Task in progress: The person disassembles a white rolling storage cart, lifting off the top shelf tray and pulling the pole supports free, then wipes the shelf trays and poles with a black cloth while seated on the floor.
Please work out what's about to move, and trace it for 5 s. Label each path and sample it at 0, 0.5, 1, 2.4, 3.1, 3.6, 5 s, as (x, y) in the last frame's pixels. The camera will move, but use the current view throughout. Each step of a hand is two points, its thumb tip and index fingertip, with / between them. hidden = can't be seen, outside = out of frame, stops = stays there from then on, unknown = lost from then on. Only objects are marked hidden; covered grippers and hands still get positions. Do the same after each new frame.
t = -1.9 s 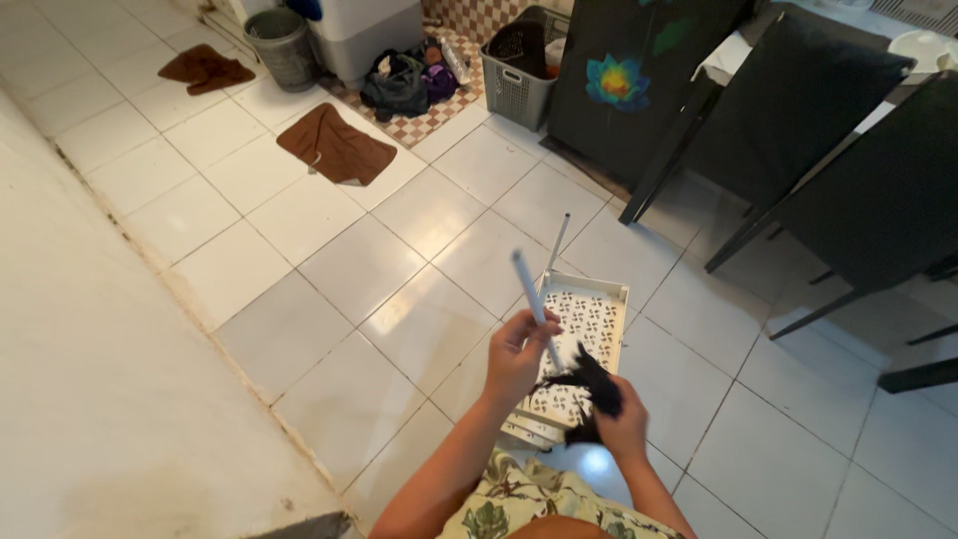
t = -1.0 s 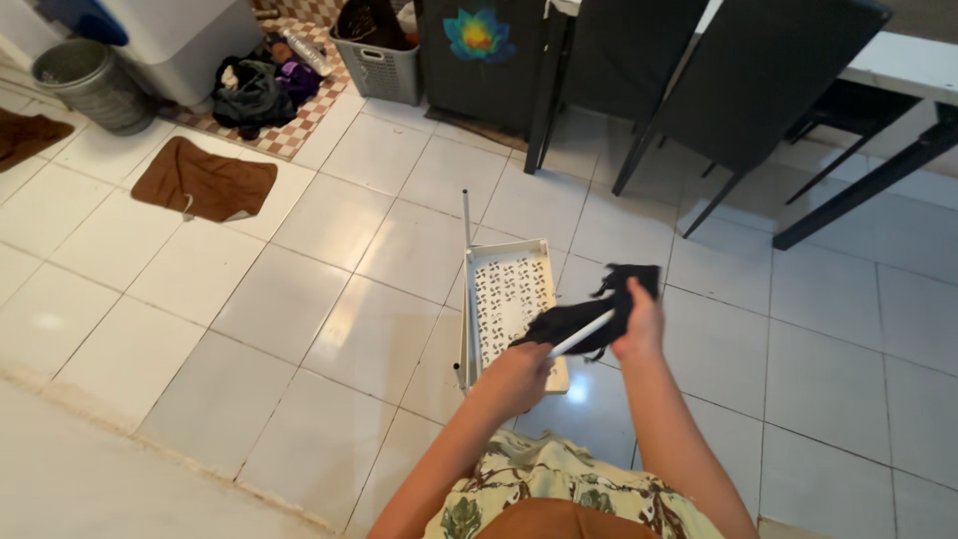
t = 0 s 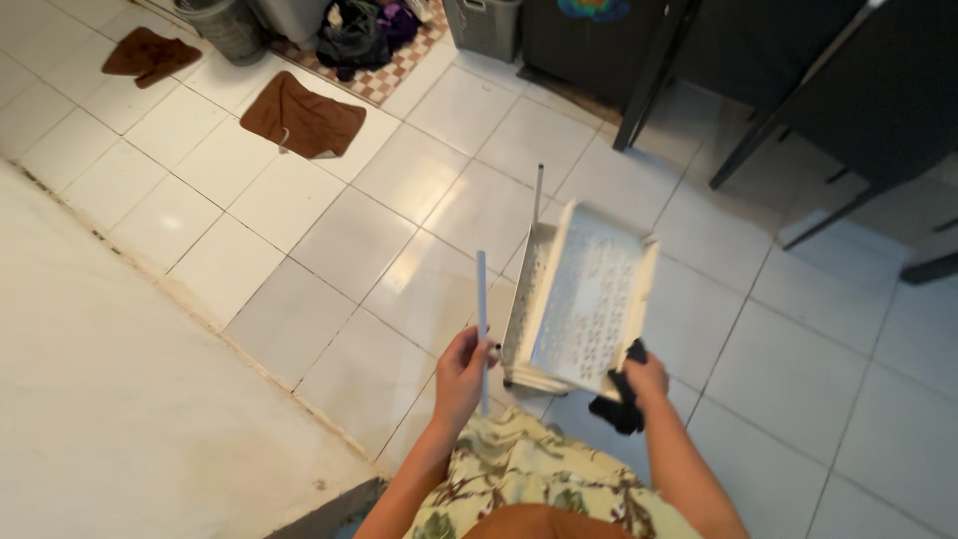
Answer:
black cloth: (623, 397) (714, 437) (716, 473) (710, 471) (712, 477) (709, 480) (714, 488)
white perforated shelf tray: (593, 299) (738, 318) (762, 356) (767, 361) (779, 367) (779, 368) (791, 373)
white support pole: (482, 329) (576, 322) (576, 327) (603, 369) (598, 343) stops
white support pole: hidden (730, 345) (777, 413) (774, 420) (783, 427) (783, 430) (794, 436)
left hand: (487, 342)/(488, 330) (581, 332)/(580, 321) (581, 340)/(582, 331) (601, 374)/(603, 363) (603, 354)/(602, 351) (615, 370)/(614, 310) (690, 326)/(676, 261)
right hand: (626, 362)/(636, 351) (732, 409)/(748, 405) (740, 449)/(756, 446) (736, 450)/(751, 447) (741, 458)/(759, 457) (737, 460)/(755, 458) (748, 465)/(767, 461)

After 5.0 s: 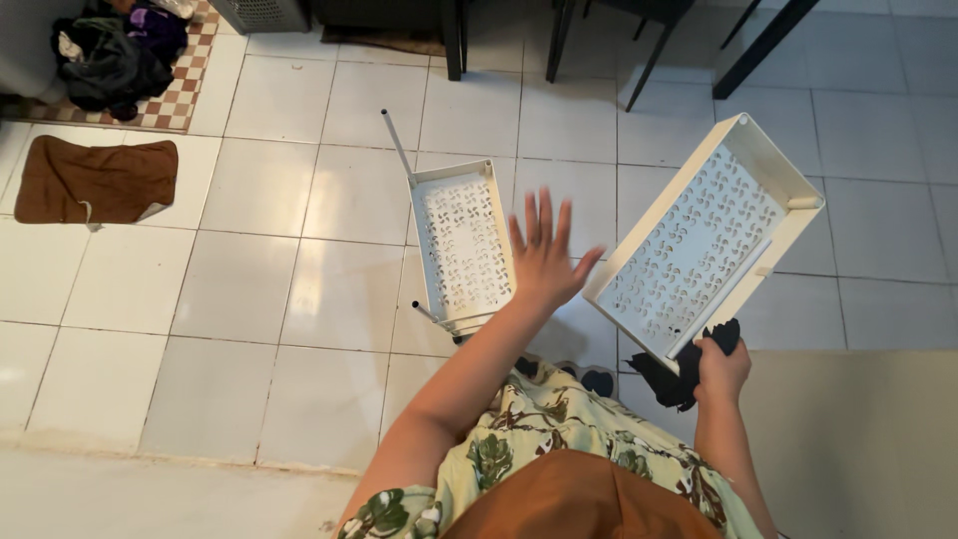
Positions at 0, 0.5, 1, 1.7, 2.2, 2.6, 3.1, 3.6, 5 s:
black cloth: (681, 371) (680, 371) (680, 364) (674, 347) (679, 358) (633, 367) (571, 348) (556, 320) (676, 305)
white perforated shelf tray: (704, 243) (700, 244) (691, 232) (667, 214) (690, 228) (619, 256) (522, 295) (498, 266) (497, 241)
white rolling cart: (464, 247) (464, 247) (465, 257) (443, 266) (422, 263) (470, 245) (447, 271) (499, 263) (499, 263)
white support pole: (530, 286) (530, 286) (527, 306) (425, 343) (408, 342) (419, 306) (420, 313) (436, 318) (436, 318)
white support pole: (726, 295) (722, 292) (716, 279) (696, 256) (713, 276) (648, 288) (551, 286) (535, 261) (524, 212)
left hand: (604, 247)/(566, 191) (555, 293)/(521, 270) (534, 307)/(531, 295) (418, 317)/(410, 329) (397, 320)/(392, 326) (413, 293)/(385, 286) (414, 298)/(394, 293) (439, 370)/(425, 367) (540, 242)/(522, 244)
right hand: (700, 338)/(713, 326) (697, 339)/(711, 328) (696, 329)/(709, 317) (686, 310)/(695, 297) (698, 320)/(711, 308) (640, 335)/(658, 314) (562, 328)/(569, 305) (535, 296)/(549, 275) (688, 306)/(714, 294)

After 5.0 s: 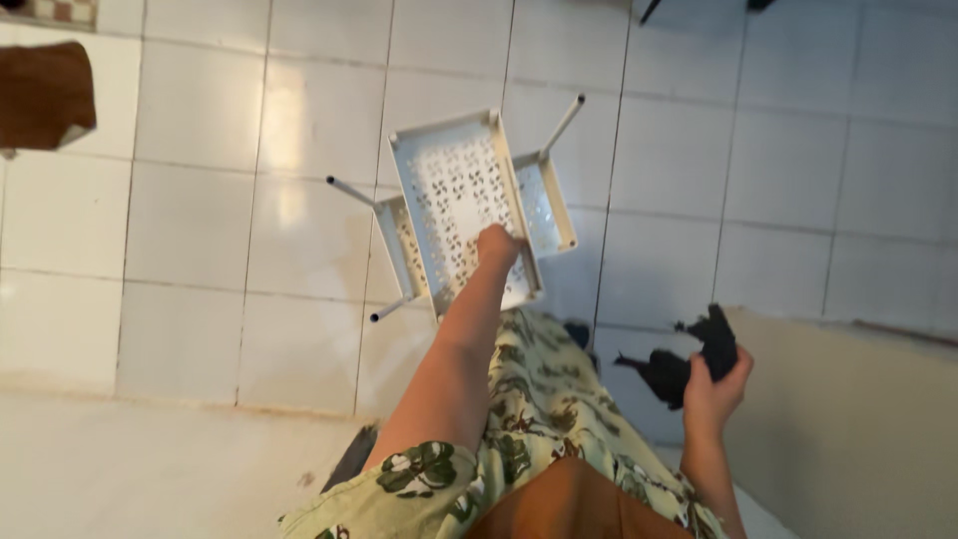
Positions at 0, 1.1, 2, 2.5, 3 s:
black cloth: (686, 359) (661, 340) (595, 363) (519, 331) (481, 367)
white support pole: (509, 202) (514, 248) (565, 397) (456, 291) (420, 296)
left hand: (526, 241)/(505, 240) (518, 246)/(511, 256) (561, 430)/(551, 420) (455, 359)/(459, 334) (472, 328)/(461, 294)
right hand: (696, 354)/(728, 344) (670, 334)/(698, 317) (665, 274)/(672, 250) (538, 272)/(569, 250) outside

